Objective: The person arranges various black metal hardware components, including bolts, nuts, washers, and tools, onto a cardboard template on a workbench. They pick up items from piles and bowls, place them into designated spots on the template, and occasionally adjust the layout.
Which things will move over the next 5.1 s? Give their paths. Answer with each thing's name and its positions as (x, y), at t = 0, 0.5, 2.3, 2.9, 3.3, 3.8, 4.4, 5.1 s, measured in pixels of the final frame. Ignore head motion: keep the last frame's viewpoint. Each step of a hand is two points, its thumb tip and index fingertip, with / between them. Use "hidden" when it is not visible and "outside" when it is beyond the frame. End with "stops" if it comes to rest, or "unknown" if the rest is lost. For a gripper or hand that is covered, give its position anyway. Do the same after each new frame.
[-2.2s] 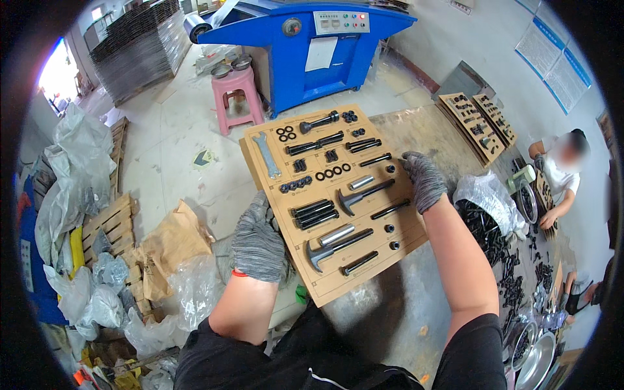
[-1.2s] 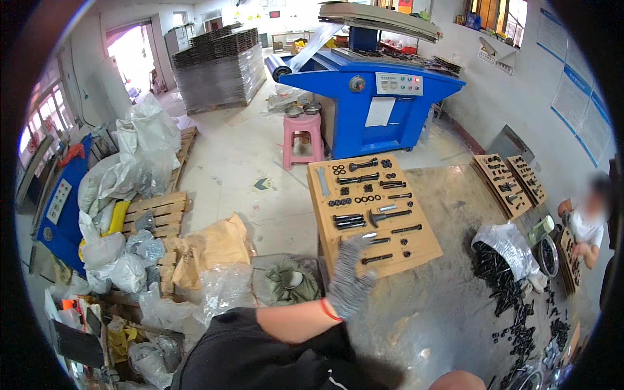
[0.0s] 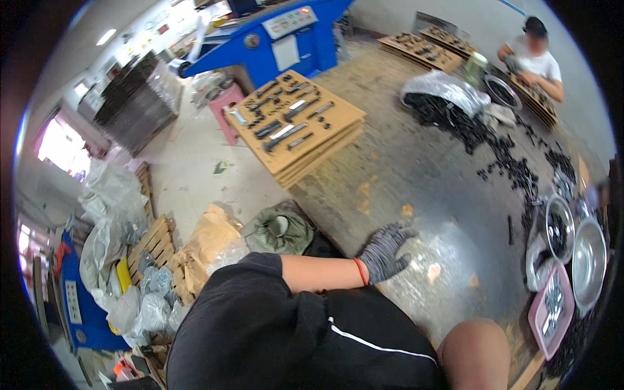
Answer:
partly filled cardboard template: hidden outside outside outside outside outside (497, 387) (466, 320)
left hand: (403, 256)/(409, 231) (413, 248)/(416, 230) (449, 261)/(459, 247) (449, 261)/(459, 249) (444, 257)/(457, 247) (447, 259)/(460, 248) (447, 258)/(461, 246) (422, 224)/(436, 208)
right hand: (410, 311)/(416, 270) (439, 351)/(455, 317) (446, 376)/(468, 356) unknown

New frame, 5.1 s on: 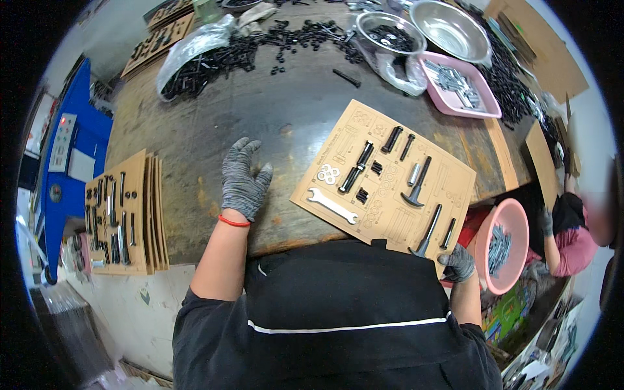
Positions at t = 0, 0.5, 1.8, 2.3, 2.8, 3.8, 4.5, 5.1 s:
partly filled cardboard template: (388, 183) (320, 162) (279, 150) stops
left hand: (264, 167)/(257, 144) (247, 173)/(234, 157) (211, 145)/(201, 136) (212, 145)/(201, 137) (212, 145)/(199, 135) (209, 137)/(199, 125) (255, 103)/(252, 95) (251, 106)/(242, 81)
right hand: (441, 261)/(431, 234) (380, 223)/(377, 229) (351, 60)/(354, 50) (296, 70)/(297, 66) (271, 101)/(269, 96) (278, 81)/(276, 76) (289, 92)/(285, 85) (289, 79)/(286, 68)

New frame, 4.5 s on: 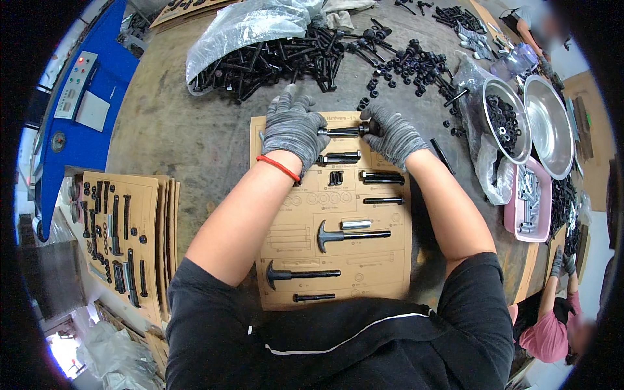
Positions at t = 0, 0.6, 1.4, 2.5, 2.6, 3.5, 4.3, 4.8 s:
left hand: (322, 139)/(320, 123) (318, 150)/(315, 107) (260, 187)/(252, 164) (310, 218)/(313, 200) (315, 221)/(319, 200) (315, 217)/(314, 198) (321, 221)/(320, 196) (326, 224)/(325, 197)
right hand: (368, 135)/(366, 122) (380, 127)/(381, 107) (496, 124)/(498, 118) (347, 200)/(349, 179) (359, 202)/(360, 185) (354, 201)/(355, 190) (352, 203)/(352, 196) (343, 200)/(346, 190)

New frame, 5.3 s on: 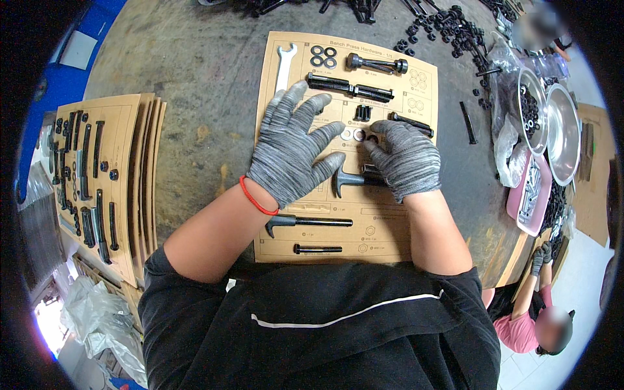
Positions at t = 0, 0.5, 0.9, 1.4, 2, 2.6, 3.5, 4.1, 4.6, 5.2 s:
left hand: (336, 157)/(336, 129) (333, 154)/(328, 131) (328, 153)/(330, 132) (328, 151)/(329, 132) (261, 13)/(226, 7) (236, 42)/(222, 40) (365, 21)/(342, 10) (348, 26)/(326, 18) (348, 28)/(324, 20) (220, 185)/(192, 164)
right hand: (366, 144)/(373, 133) (372, 145)/(378, 134) (371, 144)/(376, 134) (373, 144)/(380, 132) (439, 173)/(440, 169) (437, 170)/(438, 165) (439, 170)/(438, 166) (435, 161)/(432, 157) (433, 158)/(431, 154) (445, 151)/(444, 146)

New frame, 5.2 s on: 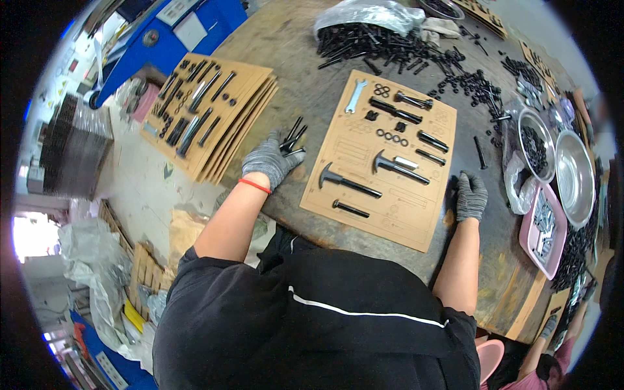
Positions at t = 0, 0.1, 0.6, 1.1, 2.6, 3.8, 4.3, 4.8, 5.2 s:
bunch of black bolts: (293, 137) (288, 139) (282, 134) (266, 142) (349, 149) stops
long black bolt: (480, 152) (480, 152) (480, 152) (480, 152) (480, 152) (476, 154) (407, 198) (410, 196) (404, 199)
left hand: (294, 150)/(279, 133) (284, 149)/(271, 130) (284, 134)/(276, 126) (271, 160)/(265, 153) (342, 160)/(348, 141) (338, 134)/(335, 113) (337, 130)/(335, 116) (333, 127)/(332, 112) (324, 117)/(319, 103)
right hand: (462, 176)/(462, 174) (465, 176)/(464, 174) (332, 161)/(329, 151) (309, 137)/(304, 128) (369, 173)/(379, 154) (477, 169)/(485, 168) (421, 209)/(424, 203) (420, 208)/(426, 199) (533, 219)/(542, 217)

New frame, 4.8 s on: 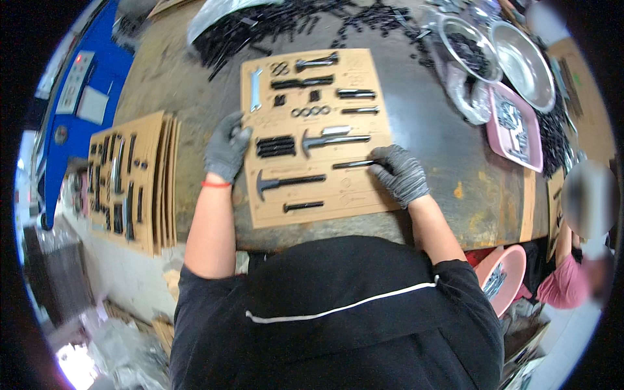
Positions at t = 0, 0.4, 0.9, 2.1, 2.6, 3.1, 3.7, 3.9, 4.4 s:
partly filled cardboard template: (317, 134) (317, 134) (317, 134) (317, 134) (312, 135) (302, 144) stops
left hand: (248, 131)/(240, 117) (234, 127)/(224, 115) (233, 128)/(224, 117) (244, 126)/(231, 113) (243, 114)/(248, 105) (227, 134)/(212, 124) (221, 133)/(215, 127) (221, 130)/(215, 124) (221, 126)/(213, 120)
right hand: (374, 167)/(375, 154) (497, 122)/(505, 115) (499, 128)/(507, 131) (323, 146)/(326, 132) (374, 143)/(383, 123) (389, 94)/(396, 82) (370, 38)/(374, 32) (386, 62)/(389, 59) (380, 131)/(391, 106)

